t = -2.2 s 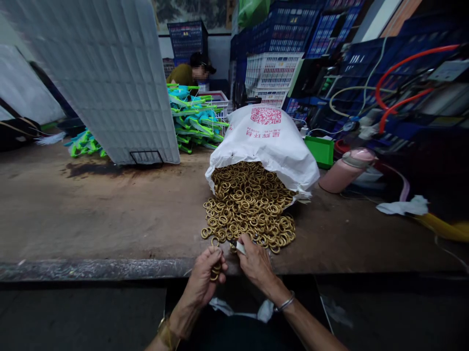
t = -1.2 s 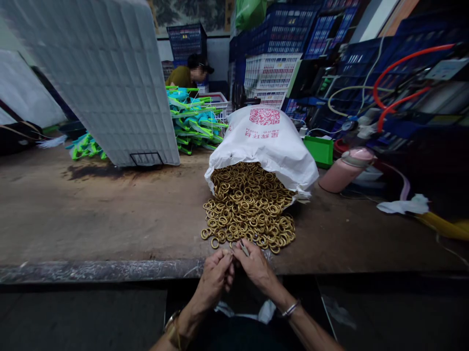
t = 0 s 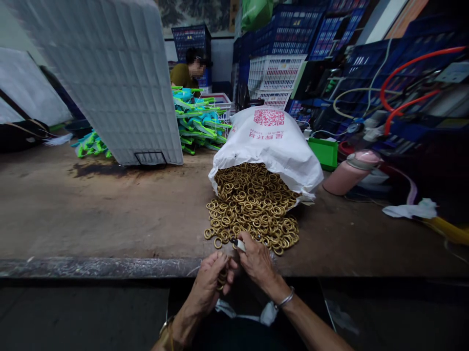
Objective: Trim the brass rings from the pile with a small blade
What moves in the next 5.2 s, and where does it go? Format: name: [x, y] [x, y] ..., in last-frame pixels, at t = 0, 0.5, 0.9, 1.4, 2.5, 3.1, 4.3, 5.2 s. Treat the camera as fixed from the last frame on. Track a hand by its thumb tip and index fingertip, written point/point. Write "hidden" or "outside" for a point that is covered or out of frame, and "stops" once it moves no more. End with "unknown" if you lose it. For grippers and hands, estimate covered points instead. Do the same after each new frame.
small white-handled blade: [239, 245] [230, 241] [245, 237] [256, 239] [250, 243] [242, 253] [240, 231] [245, 246]
bunch of brass rings: [221, 281] [215, 275] [218, 269] hidden hidden hidden [212, 271] hidden
left hand: [228, 253]/[235, 266] [222, 252]/[224, 258] [226, 248]/[224, 254] [238, 248]/[247, 242] [238, 247]/[238, 254] [238, 248]/[235, 255] [220, 248]/[221, 251] [229, 249]/[230, 258]
right hand: [244, 248]/[238, 242] [237, 244]/[232, 242] [242, 237]/[241, 242] [245, 242]/[247, 247] [239, 239]/[243, 251] [249, 260]/[239, 253] [243, 234]/[241, 234] [235, 242]/[239, 255]

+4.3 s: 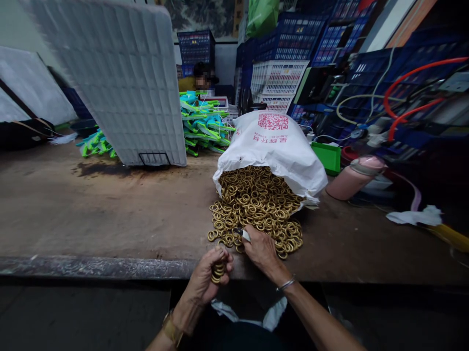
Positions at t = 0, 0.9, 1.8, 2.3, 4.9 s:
small white-handled blade: [244, 234] [250, 249] [251, 245] [247, 247] hidden
left hand: [225, 250]/[225, 254] [234, 251]/[235, 261] stops
right hand: [247, 237]/[245, 237] [240, 245]/[243, 258] [237, 244]/[242, 257] [237, 242]/[243, 254] unknown

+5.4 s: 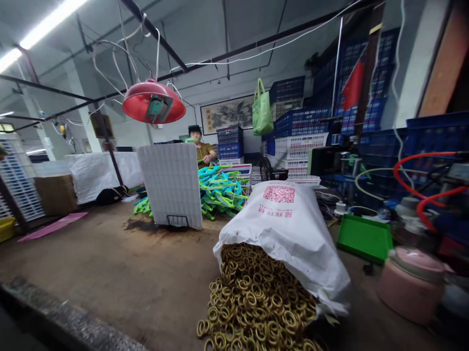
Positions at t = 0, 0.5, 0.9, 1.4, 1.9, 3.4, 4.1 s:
small white-handled blade: hidden outside outside outside outside outside [244, 341]

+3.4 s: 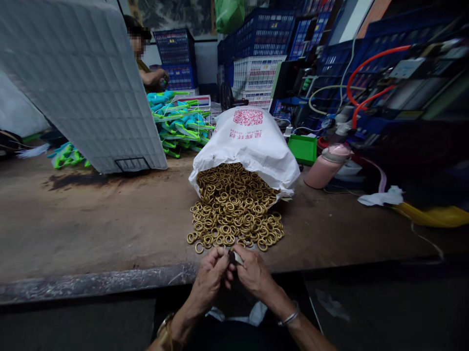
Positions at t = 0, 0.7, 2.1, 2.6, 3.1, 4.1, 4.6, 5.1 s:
small white-handled blade: [237, 257] [228, 233] [238, 238] [238, 241] [232, 252] [221, 231] [238, 231] [236, 236]
brass ring: hidden hidden [224, 246] [227, 248] [225, 246] [204, 273] hidden hidden
left hand: [231, 253]/[230, 259] [217, 256]/[220, 256] [220, 246]/[222, 247] [226, 247]/[227, 258] [224, 246]/[223, 255] [209, 250]/[215, 249] [219, 244]/[220, 238] [221, 246]/[223, 250]
right hand: [237, 259]/[232, 263] [233, 235]/[230, 229] [225, 239]/[227, 248] [226, 240]/[231, 249] [235, 255]/[229, 256] [231, 234]/[228, 231] [229, 234]/[234, 241] [225, 238]/[229, 244]

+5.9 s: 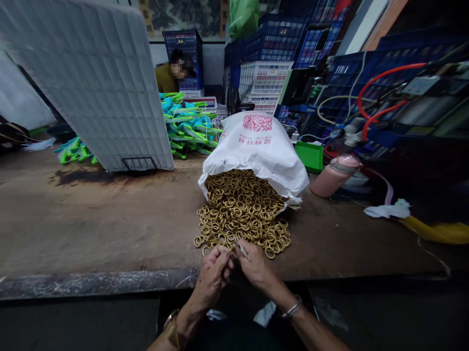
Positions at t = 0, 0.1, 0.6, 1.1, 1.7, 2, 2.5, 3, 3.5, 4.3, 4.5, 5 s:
small white-handled blade: [242, 251] [237, 255] [235, 251] [240, 253] [243, 254] [241, 253] [242, 257] [241, 250] [228, 251] [239, 249] stops
brass ring: hidden hidden hidden hidden [230, 254] [230, 254] [231, 255] [226, 266] hidden hidden hidden hidden
left hand: [229, 249]/[229, 259] [228, 249]/[228, 258] [226, 258]/[227, 269] [213, 255]/[217, 256] [228, 252]/[228, 258] [230, 256]/[231, 266] [228, 254]/[228, 263] [224, 263]/[225, 272] [205, 255]/[210, 258] [225, 252]/[225, 258] [228, 254]/[228, 260] [228, 252]/[226, 264]
right hand: [236, 248]/[236, 258] [238, 255]/[235, 260] [246, 254]/[239, 251] [245, 256]/[238, 249] [234, 250]/[235, 254] [231, 248]/[236, 259] [238, 257]/[237, 263] [248, 257]/[240, 252] [236, 256]/[229, 250] [226, 244]/[224, 248] [226, 245]/[230, 255] [226, 246]/[229, 257]

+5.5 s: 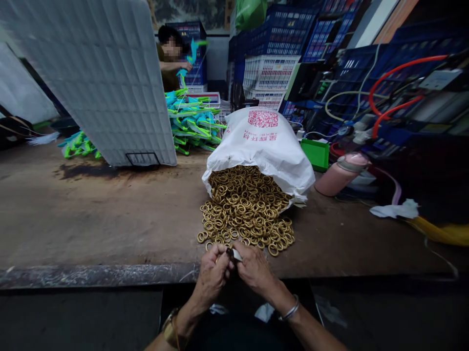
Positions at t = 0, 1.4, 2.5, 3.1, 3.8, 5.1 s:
small white-handled blade: [236, 254] [246, 235] [246, 249] [238, 265] [231, 253] [244, 253]
brass ring: hidden [231, 247] [233, 255] [233, 263] hidden hidden
right hand: [241, 258]/[234, 257] [235, 238]/[235, 239] [234, 249]/[237, 258] [247, 271]/[237, 266] [241, 259]/[232, 247] [231, 254]/[233, 261]

